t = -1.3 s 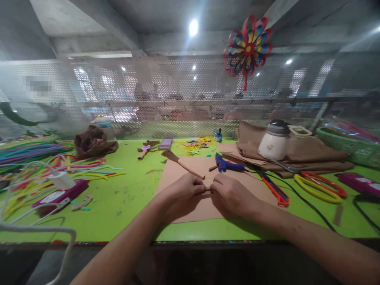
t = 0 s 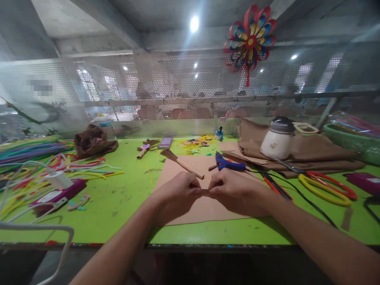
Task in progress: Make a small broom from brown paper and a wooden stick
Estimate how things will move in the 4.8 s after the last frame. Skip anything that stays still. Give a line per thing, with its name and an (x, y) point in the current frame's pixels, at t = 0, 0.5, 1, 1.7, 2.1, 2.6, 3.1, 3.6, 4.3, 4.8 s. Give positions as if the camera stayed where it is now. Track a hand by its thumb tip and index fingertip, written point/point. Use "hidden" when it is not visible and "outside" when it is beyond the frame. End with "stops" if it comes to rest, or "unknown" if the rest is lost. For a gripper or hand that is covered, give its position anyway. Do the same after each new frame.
pleated brown paper strip: (205, 192) (205, 189) (205, 176) (206, 182) (208, 194) (207, 194) (206, 195) (207, 195) (205, 194) (203, 185)
left hand: (201, 191)/(197, 197) (200, 188)/(198, 191) (198, 175)/(198, 176) (207, 185)/(206, 194) (209, 193)/(204, 201) unknown
right hand: (212, 194)/(216, 199) (212, 190)/(213, 194) (215, 181)/(215, 187) (210, 182)/(206, 183) (213, 194)/(217, 200) (210, 194)/(213, 201) (216, 196)/(215, 199) (218, 197)/(220, 200) (216, 197)/(217, 200) (213, 190)/(213, 193)

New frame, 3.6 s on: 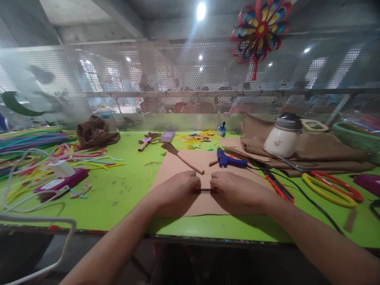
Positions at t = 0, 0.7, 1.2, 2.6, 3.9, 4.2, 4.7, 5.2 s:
pleated brown paper strip: (205, 190) (204, 188) (202, 180) (206, 178) (208, 178) (212, 176) (208, 177) (204, 190)
left hand: (194, 192)/(195, 196) (201, 185)/(196, 193) (203, 178)/(194, 192) (204, 178)/(203, 186) (205, 180)/(199, 189) (205, 181)/(209, 188) (201, 167)/(204, 171) (201, 189)/(196, 193)
right hand: (216, 192)/(218, 195) (215, 192)/(215, 195) (212, 185)/(211, 188) (208, 174)/(213, 186) (218, 170)/(211, 171) (217, 184)/(205, 176) (209, 187)/(216, 194) (210, 191)/(211, 197)

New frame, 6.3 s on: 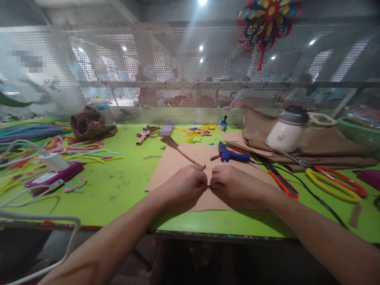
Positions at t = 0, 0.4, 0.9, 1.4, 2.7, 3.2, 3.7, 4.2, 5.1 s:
pleated brown paper strip: (209, 187) (210, 186) (210, 186) (210, 187) (203, 185) (204, 184) (204, 173) (211, 172) (212, 173)
left hand: (204, 184)/(204, 195) (202, 185)/(203, 193) (207, 184)/(203, 192) (204, 187)/(202, 191) (194, 184)/(191, 191) (192, 184)/(194, 191) (199, 162)/(204, 173) (213, 174)/(210, 188) (215, 171)/(213, 193)
right hand: (214, 186)/(214, 192) (218, 187)/(220, 192) (216, 187)/(218, 192) (219, 190)/(220, 193) (215, 189)/(214, 192) (220, 186)/(221, 191) (226, 182)/(223, 185) (226, 173)/(220, 176) (220, 169)/(216, 165)

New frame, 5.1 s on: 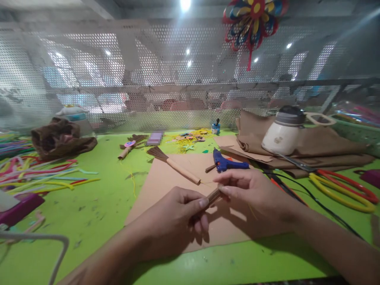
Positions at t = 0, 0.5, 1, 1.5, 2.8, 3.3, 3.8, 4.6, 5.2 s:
pleated brown paper strip: (210, 199) (209, 205) (211, 209) (212, 211) (216, 199) (211, 197) (214, 195) (210, 188) (212, 199)
left hand: (214, 198)/(215, 231) (215, 201)/(217, 240) (216, 206)/(220, 222) (219, 213)/(222, 227) (222, 216)/(222, 224) (215, 203)/(216, 212) (213, 213)/(216, 218) (204, 201)/(213, 209) (211, 198)/(221, 206)
right hand: (221, 192)/(214, 185) (220, 188)/(215, 189) (220, 190)/(214, 190) (220, 190)/(215, 192) (220, 195)/(226, 196) (214, 197)/(220, 199) (221, 189)/(229, 194) (233, 179)/(220, 169) (225, 190)/(214, 182)

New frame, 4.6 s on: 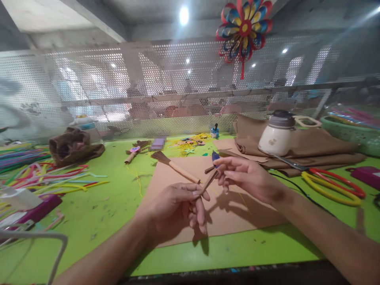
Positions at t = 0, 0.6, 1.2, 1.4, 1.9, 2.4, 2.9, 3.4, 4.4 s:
pleated brown paper strip: (207, 184) (208, 194) (209, 192) (208, 192) (209, 192) (209, 192) (189, 170) (190, 174) (188, 185)
pleated brown paper strip: (210, 169) (210, 169) (210, 169) (210, 169) (210, 169) (210, 169) (210, 169) (204, 173) (205, 177)
left hand: (202, 195)/(209, 201) (207, 192)/(216, 200) (209, 193)/(218, 203) (208, 191)/(218, 202) (208, 191)/(213, 202) (209, 192)/(212, 205) (190, 172)/(192, 180) (192, 184)/(191, 181) (205, 188)/(203, 196)
right hand: (225, 175)/(216, 167) (220, 186)/(211, 180) (218, 187)/(209, 175) (218, 187)/(209, 176) (220, 189)/(210, 177) (220, 188)/(210, 176) (223, 172)/(220, 176) (208, 172)/(208, 174) (210, 174)/(208, 178)

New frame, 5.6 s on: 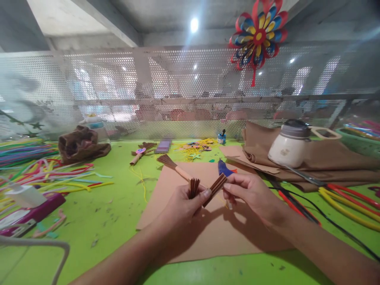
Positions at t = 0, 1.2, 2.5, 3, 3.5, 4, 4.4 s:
pleated brown paper strip: (215, 190) (216, 194) (219, 194) (218, 192) (214, 198) (213, 200) (216, 201)
left hand: (214, 192)/(208, 205) (211, 194)/(209, 207) (221, 202)/(212, 211) (219, 201)/(213, 208) (216, 194)/(218, 208) (214, 193)/(214, 208) (218, 195)/(213, 207)
right hand: (224, 187)/(226, 196) (227, 181)/(221, 188) (225, 183)/(220, 192) (225, 182)/(219, 190) (223, 186)/(222, 193) (220, 197)/(218, 196) (221, 197)/(220, 197)

